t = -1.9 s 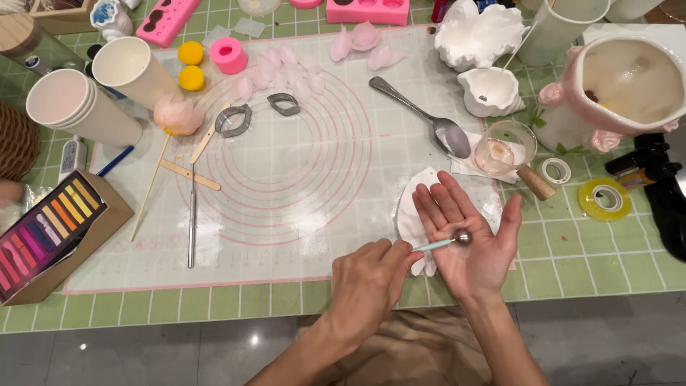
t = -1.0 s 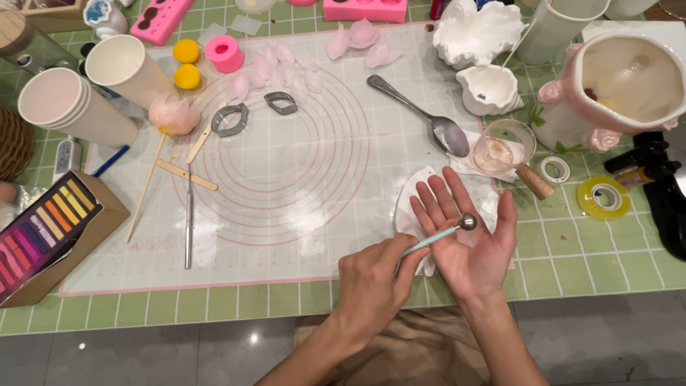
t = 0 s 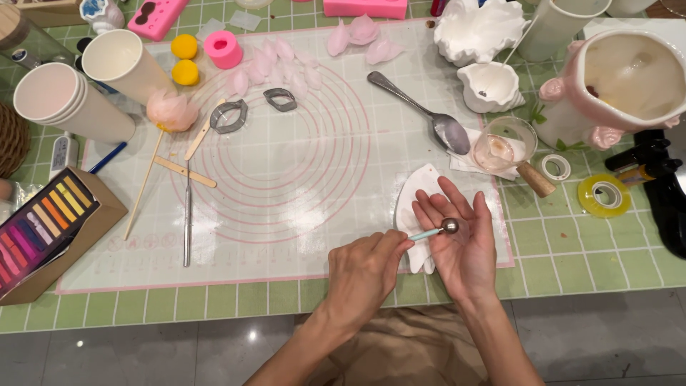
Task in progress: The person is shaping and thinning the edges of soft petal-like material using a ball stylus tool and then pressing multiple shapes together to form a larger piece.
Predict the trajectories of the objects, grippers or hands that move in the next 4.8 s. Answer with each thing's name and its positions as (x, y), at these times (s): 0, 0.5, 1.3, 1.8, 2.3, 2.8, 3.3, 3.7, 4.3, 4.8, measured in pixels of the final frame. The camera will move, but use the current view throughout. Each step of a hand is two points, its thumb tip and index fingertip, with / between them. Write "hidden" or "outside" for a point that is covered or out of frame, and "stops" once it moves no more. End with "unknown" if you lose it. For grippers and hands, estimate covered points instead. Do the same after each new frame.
teal ball stylus: (412, 238) (414, 235) (415, 230) (419, 228) (361, 211) (366, 216) stops
thin pale pink petal: (454, 229) (463, 230) (460, 224) (460, 222) (456, 219) (412, 222) stops
left hand: (407, 246)/(400, 243) (416, 242)/(399, 240) (410, 238)/(402, 238) (417, 235)/(400, 243) (365, 211)/(357, 216) (414, 220)/(405, 216) (403, 213)/(407, 199) (405, 225)/(409, 211) stops
right hand: (483, 195)/(440, 181) (489, 194)/(449, 181) (486, 191)/(448, 176) (483, 194)/(452, 183) (459, 209)/(440, 171) (424, 221)/(400, 186) (419, 224)/(400, 226) (420, 225)/(399, 228) (419, 226)/(400, 227) (421, 224)/(403, 224)

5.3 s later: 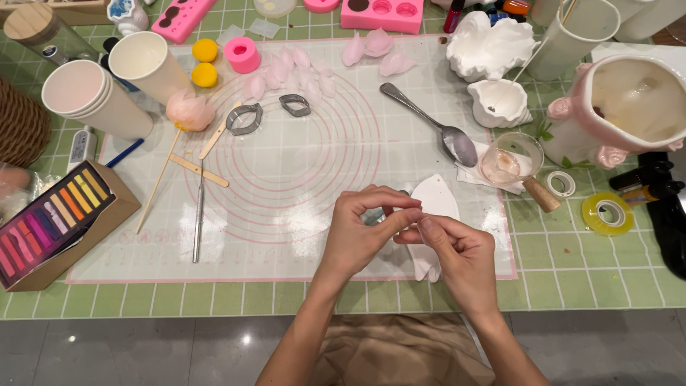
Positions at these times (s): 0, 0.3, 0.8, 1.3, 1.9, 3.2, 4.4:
thin pale pink petal: (422, 217) (421, 218) (422, 219) (366, 146) (326, 83) stops
thin pale pink petal: hidden hidden hidden hidden hidden (330, 136) (434, 231)
white leaf-shaped veiner mold, top half: (432, 223) (432, 223) (432, 223) (432, 223) (432, 223) (411, 233) (334, 239)
left hand: (413, 215)/(416, 205) (410, 207)/(412, 203) (414, 219)/(413, 211) (353, 130)/(357, 128) (331, 69)/(325, 69) (312, 154)/(325, 143) (424, 226)/(433, 217)
right hand: (427, 223)/(412, 218) (424, 229)/(409, 217) (422, 230)/(407, 223) (458, 214)/(438, 205) (474, 209)/(458, 204) (428, 225)/(443, 190) (471, 201)/(456, 195)

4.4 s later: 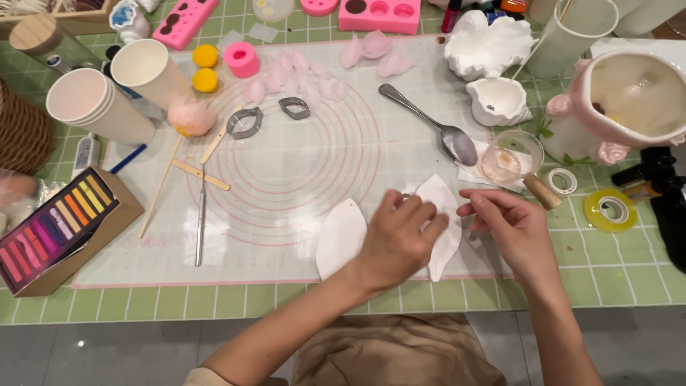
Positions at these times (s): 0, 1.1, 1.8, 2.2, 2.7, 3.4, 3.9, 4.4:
white leaf-shaped veiner mold, top half: (341, 240) (348, 249) (435, 227) stops
left hand: (431, 226)/(441, 216) (357, 231)/(343, 204) (440, 199)/(425, 187) (444, 195)/(425, 185) (442, 195)/(422, 185) (441, 234)/(438, 225) (432, 256)/(429, 244) (431, 262)/(435, 250)
right hand: (478, 200)/(463, 194) (454, 249)/(447, 231) (466, 237)/(463, 216) (460, 232)/(466, 208) (455, 229)/(460, 208) (451, 232)/(456, 214) (451, 258)/(446, 243) (459, 265)/(449, 241)

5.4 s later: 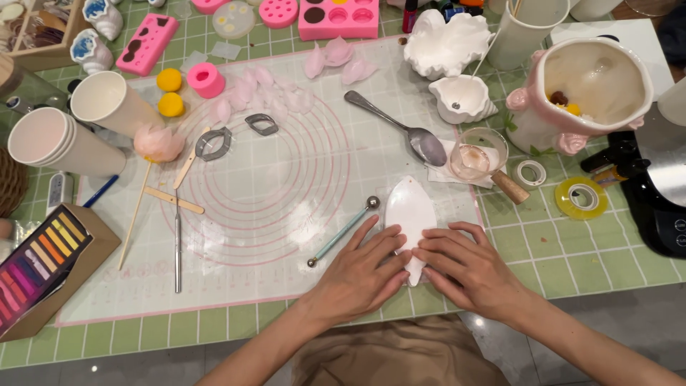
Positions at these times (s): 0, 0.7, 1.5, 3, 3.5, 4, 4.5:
left hand: (404, 277)/(406, 255) (400, 274)/(407, 250) (401, 266)/(406, 243) (410, 252)/(405, 235) (411, 253)/(407, 227) (405, 246)/(402, 224) (408, 240)/(406, 219)
right hand: (428, 274)/(416, 253) (429, 271)/(416, 251) (429, 269)/(415, 244) (441, 253)/(419, 230) (438, 256)/(417, 224) (438, 248)/(416, 220) (438, 243)/(415, 217)

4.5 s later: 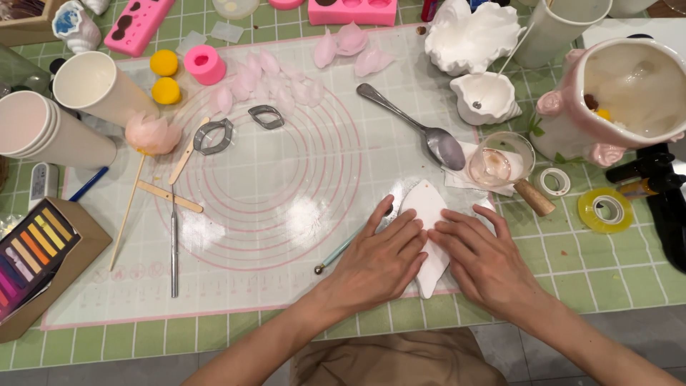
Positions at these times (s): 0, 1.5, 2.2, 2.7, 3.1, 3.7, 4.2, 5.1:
left hand: (424, 258)/(423, 235) (411, 296)/(418, 268) (407, 298)/(417, 272) (410, 306)/(419, 279) (408, 320)/(422, 285) (439, 322)/(428, 285) (436, 320)/(432, 282) (436, 312)/(428, 284)
right hand: (455, 261)/(432, 232) (442, 298)/(431, 264) (444, 313)/(431, 285) (449, 316)/(430, 285) (447, 321)/(432, 293) (501, 266)/(479, 250) (453, 290)/(438, 264) (482, 258)/(469, 230)

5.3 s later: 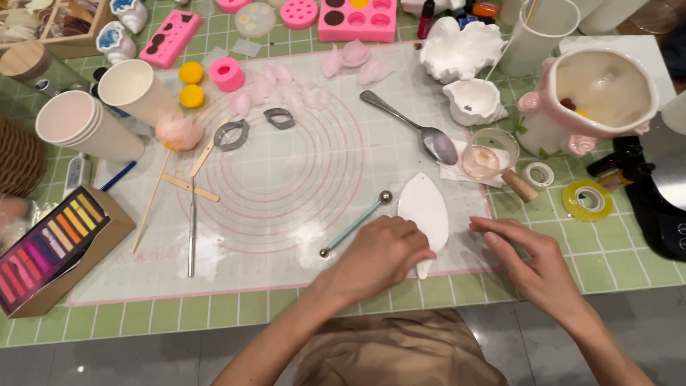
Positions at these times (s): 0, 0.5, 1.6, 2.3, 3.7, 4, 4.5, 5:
teal ball stylus: (356, 224) (356, 224) (356, 224) (356, 224) (356, 224) (357, 221) (386, 218) (419, 240)
thin pale pink petal: hidden (425, 239) (425, 239) (423, 247) (430, 246) (448, 241) (462, 236) (458, 235)
white leaf-shaped veiner mold, top half: (422, 223) (406, 197) (402, 199) (402, 199) (409, 224) stops
left hand: (430, 260)/(420, 250) (376, 201)/(388, 206) (368, 200)/(381, 207) (368, 201)/(382, 210) (419, 232)/(417, 209) (364, 225)/(356, 209) (382, 227)/(382, 216) (421, 247)/(409, 247)
right hand: (490, 239)/(475, 220) (433, 261)/(430, 231) (413, 268)/(422, 232) (418, 261)/(421, 235) (468, 204)/(409, 195) (488, 202)/(431, 186) (494, 200)/(448, 185) (488, 204)/(446, 193)

